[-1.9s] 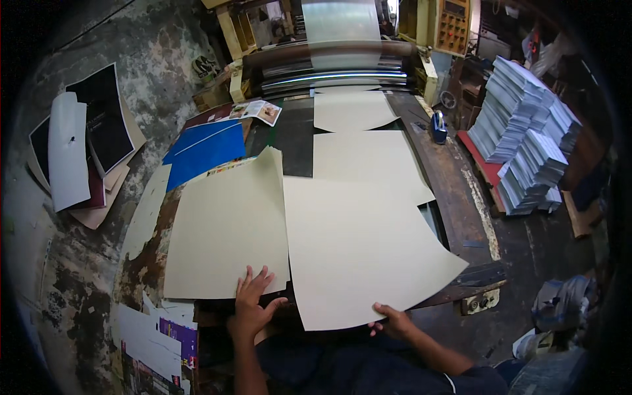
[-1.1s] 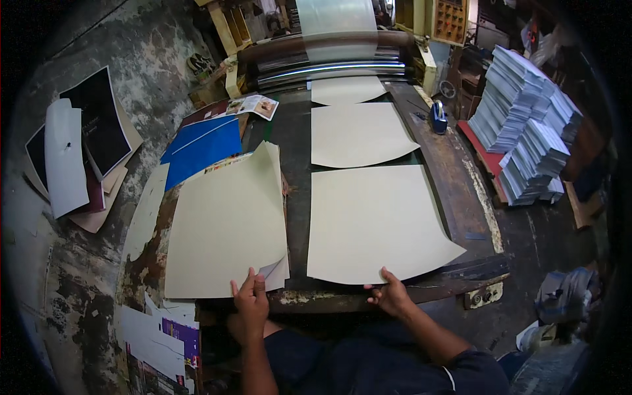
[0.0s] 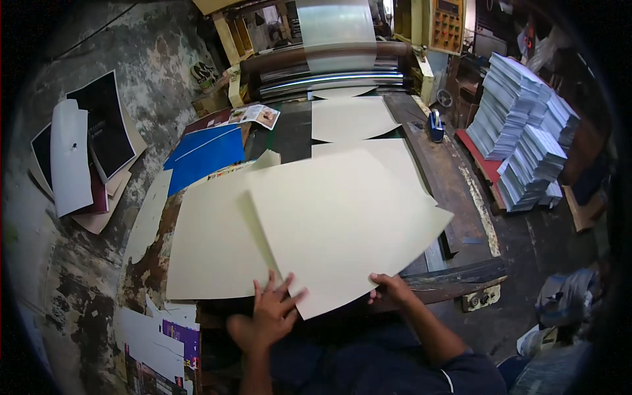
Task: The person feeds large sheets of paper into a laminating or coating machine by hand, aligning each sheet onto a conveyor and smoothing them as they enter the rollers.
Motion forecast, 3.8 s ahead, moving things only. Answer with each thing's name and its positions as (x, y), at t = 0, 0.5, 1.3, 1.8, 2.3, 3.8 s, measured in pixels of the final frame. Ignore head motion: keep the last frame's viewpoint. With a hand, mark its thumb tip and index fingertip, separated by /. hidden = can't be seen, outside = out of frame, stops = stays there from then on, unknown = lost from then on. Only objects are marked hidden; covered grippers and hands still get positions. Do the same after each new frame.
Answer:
large cream paper sheet: (341, 225) (373, 269) (371, 224) (337, 94) stops
large cream paper sheet: (212, 242) (230, 234) (229, 230) (232, 230) (323, 222) (338, 122)
large cream paper sheet: hidden hidden hidden hidden (206, 246) (259, 218)
left hand: (298, 308)/(303, 289) (273, 283)/(269, 272) (272, 277)/(267, 271) (246, 274)/(250, 272) (305, 318)/(310, 307) (288, 296)/(290, 287)
right hand: (374, 275)/(368, 276) (381, 317)/(369, 324) (382, 270)/(364, 277) (379, 254)/(369, 256) (373, 272)/(361, 280) (380, 258)/(371, 261)

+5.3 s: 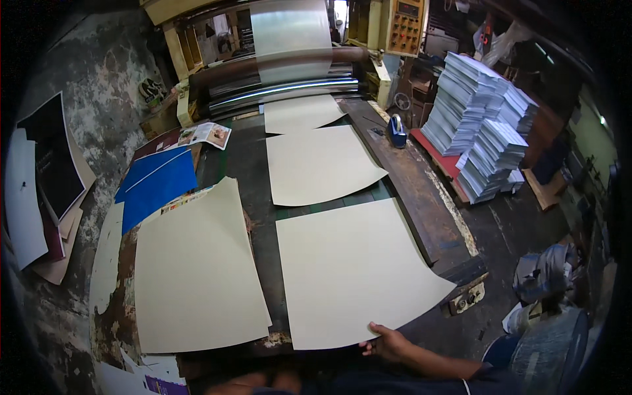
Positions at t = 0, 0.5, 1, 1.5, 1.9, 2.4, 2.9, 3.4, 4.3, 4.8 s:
large cream paper sheet: (354, 275) (348, 241) (347, 212) (346, 179) (345, 162) stops
large cream paper sheet: (197, 276) (197, 276) (197, 276) (197, 276) (186, 272) (341, 258) (344, 228) (338, 128) stops
large cream paper sheet: hidden hidden hidden hidden hidden (197, 279) (194, 279) (284, 255) (352, 260) (347, 236)
large cream paper sheet: hidden hidden hidden hidden hidden hidden hidden (169, 297) (194, 286) (188, 277)
left hand: (286, 366)/(283, 364) (314, 349)/(310, 346) (331, 362)/(332, 344) (273, 335)/(255, 313) (200, 327)/(216, 317) (284, 341)/(262, 314) (248, 323)/(245, 316) (290, 345)/(290, 342) (264, 333)/(251, 320) (195, 326)/(204, 312)
right hand: (371, 324)/(362, 331) (360, 276)/(350, 284) (350, 239)/(337, 250) (341, 211)/(329, 217) (331, 230)/(320, 233) (347, 304)/(340, 310) (344, 262)/(332, 270) (354, 280)/(336, 287) (369, 311)/(353, 319) (333, 308)/(326, 294)

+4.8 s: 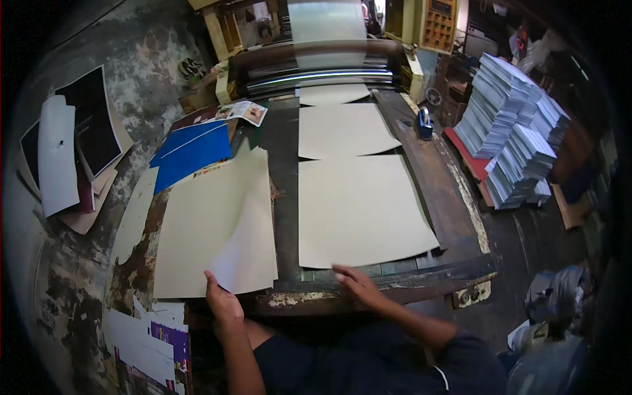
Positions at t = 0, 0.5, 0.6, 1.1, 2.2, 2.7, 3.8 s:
large cream paper sheet: (360, 210) (351, 186) (351, 181) (333, 124) stops
large cream paper sheet: (209, 227) (215, 224) (217, 224) (308, 201) (355, 202) (322, 98) (322, 98)
large cream paper sheet: hidden hidden hidden (194, 240) (210, 229) (324, 231) (363, 251)
large cream paper sheet: hidden hidden hidden hidden hidden (200, 234) (214, 232)
left hand: (207, 273)/(218, 264) (238, 276)/(242, 283) (220, 277)/(230, 276) (288, 296)/(286, 289) (223, 270)/(234, 266) (294, 301)/(286, 290) (259, 270)/(243, 270)
right hand: (338, 276)/(335, 264) (360, 179)/(369, 170) (377, 173)/(389, 166) (350, 259)/(344, 268) (361, 251)/(353, 255) (364, 273)/(358, 277) (374, 298)/(359, 308)

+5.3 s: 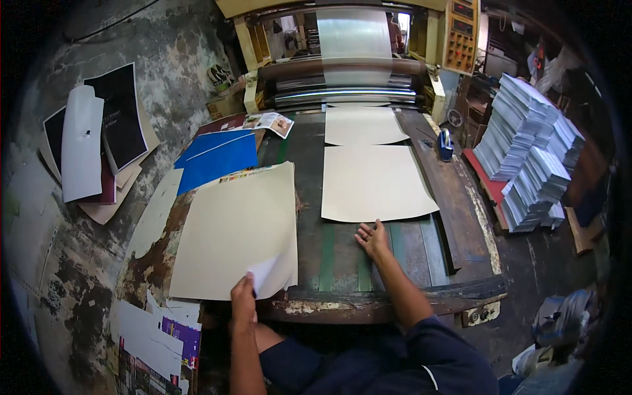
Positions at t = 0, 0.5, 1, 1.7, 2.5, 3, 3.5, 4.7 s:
large cream paper sheet: (374, 183) (385, 161) (385, 161) (385, 161) (385, 161) (385, 161) (385, 161) hidden
large cream paper sheet: (237, 235) (346, 229) (385, 242) (371, 174) stops
large cream paper sheet: hidden (222, 239) (241, 235) (356, 246) (383, 267) (398, 114) stops
large cream paper sheet: hidden hidden hidden (226, 240) (244, 237) (260, 244) (311, 270) (401, 282)
left hand: (253, 273)/(261, 275) (308, 299)/(302, 293) (280, 288)/(280, 282) (308, 306)/(303, 302) (279, 285)/(276, 282) (289, 316)/(286, 308) (270, 344)/(257, 331) (375, 363)/(388, 336)
right hand: (382, 219)/(371, 222) (359, 284)/(352, 288) (376, 282)/(364, 290) (383, 288)/(376, 292) (393, 317)/(379, 326) (399, 297)/(387, 300) (372, 290)/(368, 285) (402, 340)/(400, 333)

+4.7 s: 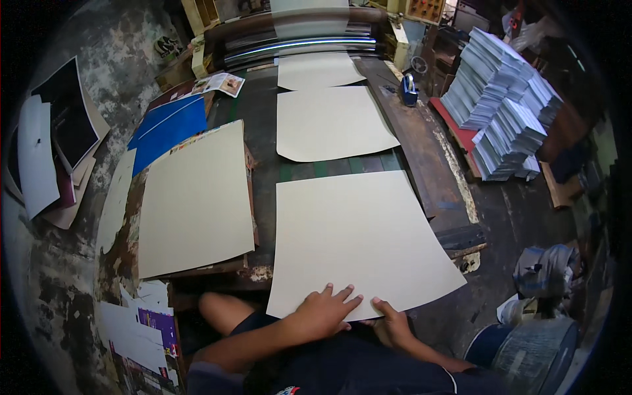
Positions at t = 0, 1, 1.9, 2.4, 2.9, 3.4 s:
large cream paper sheet: (355, 242) (353, 130) (355, 95) stops
large cream paper sheet: hidden (364, 253) (358, 234) (352, 212) (346, 175) (344, 152)
large cream paper sheet: hidden hidden hidden (365, 286) (364, 253) (361, 241)
left hand: (350, 327)/(360, 296) (333, 228)/(345, 215) (360, 261)/(362, 219) (345, 281)/(359, 266) (338, 238)/(355, 221) (334, 204)/(348, 191)
right hand: (376, 300)/(373, 291) (365, 266)/(367, 262) (372, 296)/(375, 289) (367, 284)/(364, 276) (364, 261)/(369, 255) (365, 275)/(369, 270)

